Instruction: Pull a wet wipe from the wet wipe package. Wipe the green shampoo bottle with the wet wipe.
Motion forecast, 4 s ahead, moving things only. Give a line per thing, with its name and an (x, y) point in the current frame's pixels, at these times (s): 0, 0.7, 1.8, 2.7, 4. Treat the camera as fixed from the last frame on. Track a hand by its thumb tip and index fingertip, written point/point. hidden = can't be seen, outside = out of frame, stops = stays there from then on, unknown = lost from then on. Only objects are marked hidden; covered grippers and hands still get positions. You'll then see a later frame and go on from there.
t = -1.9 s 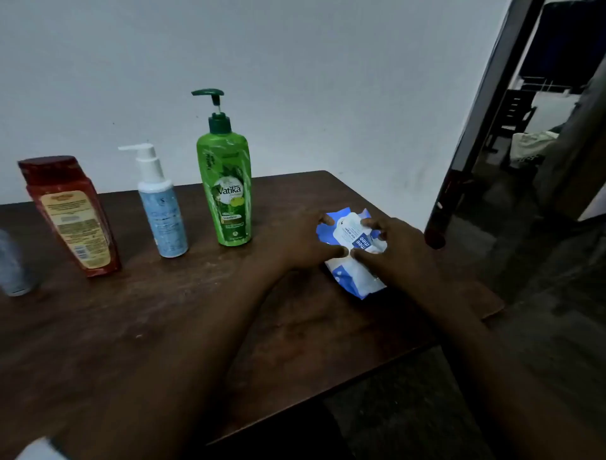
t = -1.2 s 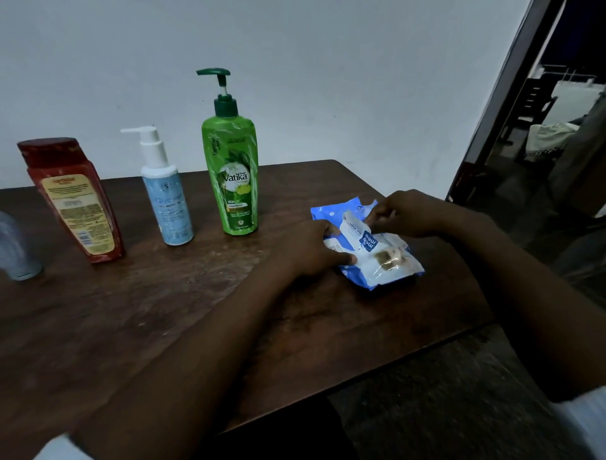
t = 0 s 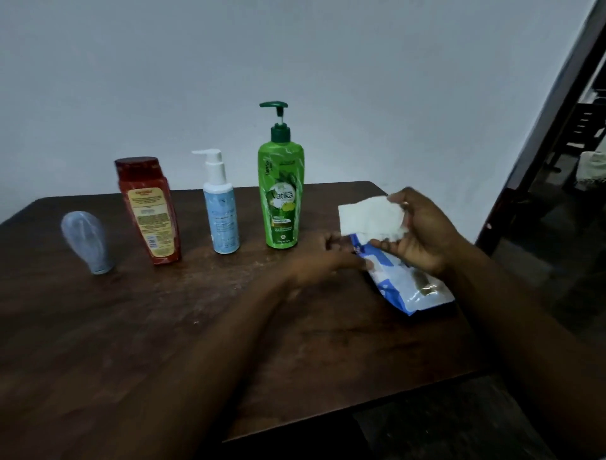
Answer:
white wet wipe: (372, 219) (261, 264) (305, 170) (221, 200) (236, 194)
green pump shampoo bottle: (281, 190) (281, 190) (231, 236) (226, 252) (233, 249)
left hand: (375, 266)/(356, 253) (268, 140)/(253, 123) (223, 139)/(235, 153) (189, 168)/(219, 162) (188, 169)/(230, 173)
right hand: (386, 202)/(364, 206) (266, 263)/(262, 252) (313, 165)/(301, 151) (234, 206)/(226, 184) (238, 186)/(224, 174)

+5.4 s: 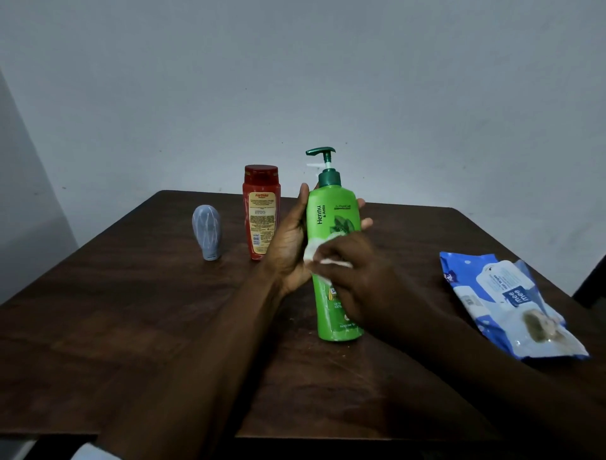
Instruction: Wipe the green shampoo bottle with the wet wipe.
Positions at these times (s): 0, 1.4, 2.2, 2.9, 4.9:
white wet wipe: (318, 252) (367, 211) (360, 236) (352, 273) (354, 295)
left hand: (310, 190)/(352, 201) (320, 200)/(360, 210) (312, 198)/(357, 201) (307, 199)/(351, 198) (301, 202)/(350, 206)
right hand: (333, 271)/(313, 261) (371, 202)/(360, 189) (362, 244)/(353, 231) (359, 286)/(346, 272) (362, 295)/(349, 286)

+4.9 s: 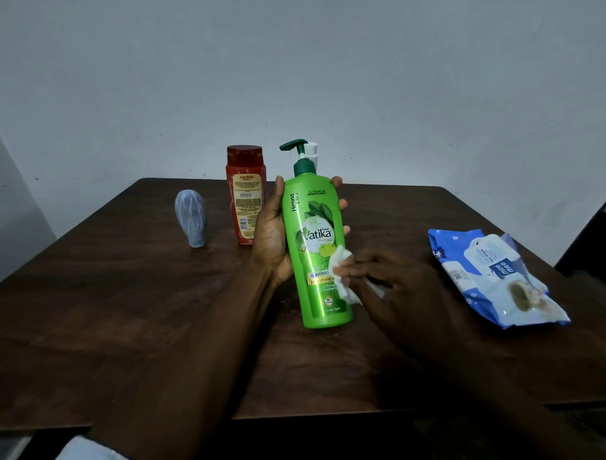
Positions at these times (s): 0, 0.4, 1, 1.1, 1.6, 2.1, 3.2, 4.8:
white wet wipe: (344, 273) (344, 274) (349, 272) (343, 238) (313, 239) (346, 176) (379, 196) (359, 195)
green pump shampoo bottle: (316, 245) (314, 243) (316, 241) (316, 241) (325, 244) (341, 244) (342, 248) (330, 249)
left hand: (286, 181)/(337, 184) (284, 179)/(333, 181) (285, 177)/(336, 179) (286, 176)/(338, 179) (296, 174)/(346, 180) (317, 171)/(358, 175) (326, 183)/(348, 180) (343, 162)/(348, 148)
right hand: (351, 272)/(339, 265) (351, 275)/(338, 266) (352, 266)/(341, 260) (347, 234)/(340, 226) (320, 253)/(309, 245) (349, 173)/(342, 161) (388, 186)/(383, 171) (355, 167)/(335, 176)

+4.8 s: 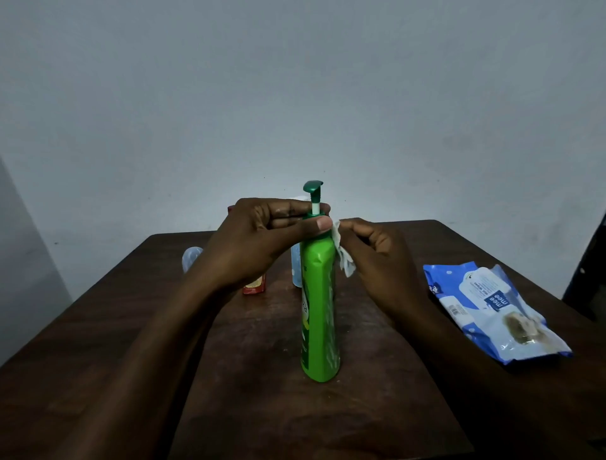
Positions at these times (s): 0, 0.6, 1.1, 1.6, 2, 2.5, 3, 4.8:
white wet wipe: (343, 248) (323, 256) (338, 259) (295, 252) (301, 319) (306, 257) (300, 369) (330, 349)
green pump shampoo bottle: (319, 302) (312, 307) (305, 309) (305, 296) (314, 287) (312, 287) (312, 285) hidden
left hand: (323, 224)/(328, 210) (306, 229)/(327, 217) (307, 226)/(318, 218) (300, 208)/(319, 205) (315, 200)/(331, 203) (314, 200)/(329, 205) (311, 198)/(325, 203) unknown
right hand: (337, 224)/(320, 234) (329, 263)/(326, 244) (342, 243)/(332, 230) (307, 244)/(301, 225) (306, 323)/(299, 308) (310, 248)/(303, 238) (301, 370)/(293, 359) (329, 334)/(319, 334)

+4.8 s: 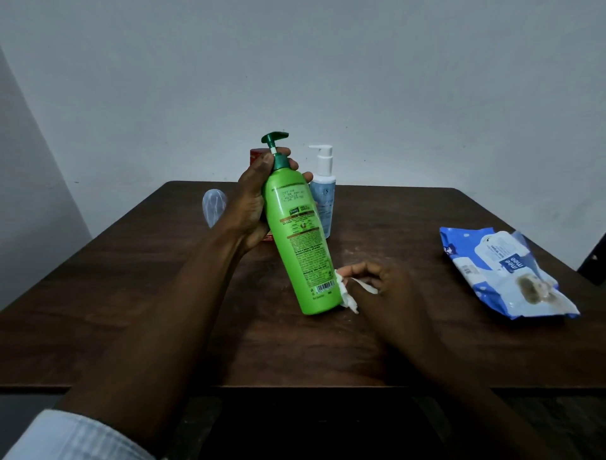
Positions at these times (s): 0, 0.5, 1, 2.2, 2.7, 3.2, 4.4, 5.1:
white wet wipe: (347, 292) (349, 292) (337, 281) (343, 184) (348, 279) (349, 193) (310, 239) (330, 184)
green pump shampoo bottle: hidden hidden (299, 237) (318, 236) (317, 238) (321, 239) (324, 241) (325, 242)
right hand: (347, 278)/(338, 277) (346, 282)/(337, 275) (342, 279)/(333, 272) (339, 176)/(336, 166) (349, 270)/(346, 266) (349, 180)/(346, 169) (323, 242)/(313, 233) (341, 177)/(332, 162)

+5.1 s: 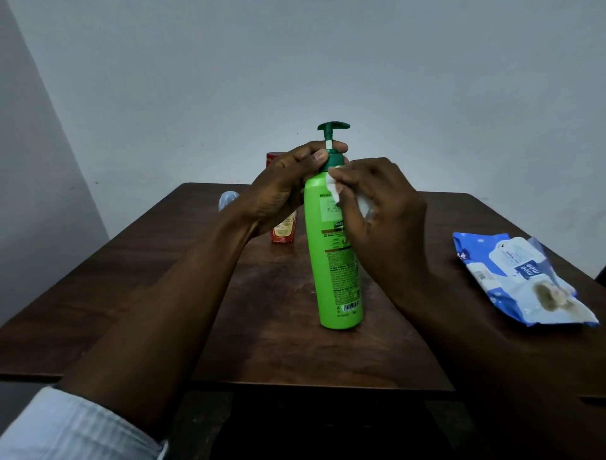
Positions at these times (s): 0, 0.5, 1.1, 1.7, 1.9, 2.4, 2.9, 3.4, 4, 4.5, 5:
white wet wipe: (339, 191) (362, 184) (360, 180) (359, 185) (356, 169) (349, 168) (353, 174) (333, 163) (332, 175) (301, 154) (309, 148)
green pump shampoo bottle: (333, 247) (335, 249) (337, 252) (329, 257) (326, 258) (327, 258) (328, 257) (316, 257) (298, 244) stops
left hand: (325, 157)/(345, 152) (331, 162)/(356, 152) (335, 168)/(348, 163) (372, 239)/(327, 156) (370, 242)/(342, 164) (369, 239)/(342, 176) (367, 243)/(345, 172) (341, 249)/(346, 199) (320, 196)/(330, 201) (323, 194)/(337, 193) (323, 196)/(338, 194)
right hand: (350, 184)/(341, 169) (367, 178)/(363, 166) (362, 168)/(366, 162) (355, 172)/(354, 163) (348, 158)/(337, 149) (348, 175)/(356, 159) (356, 173)/(362, 166) (360, 160)/(331, 156) (320, 174)/(323, 159) (303, 151)/(301, 120) (325, 132)/(310, 113)

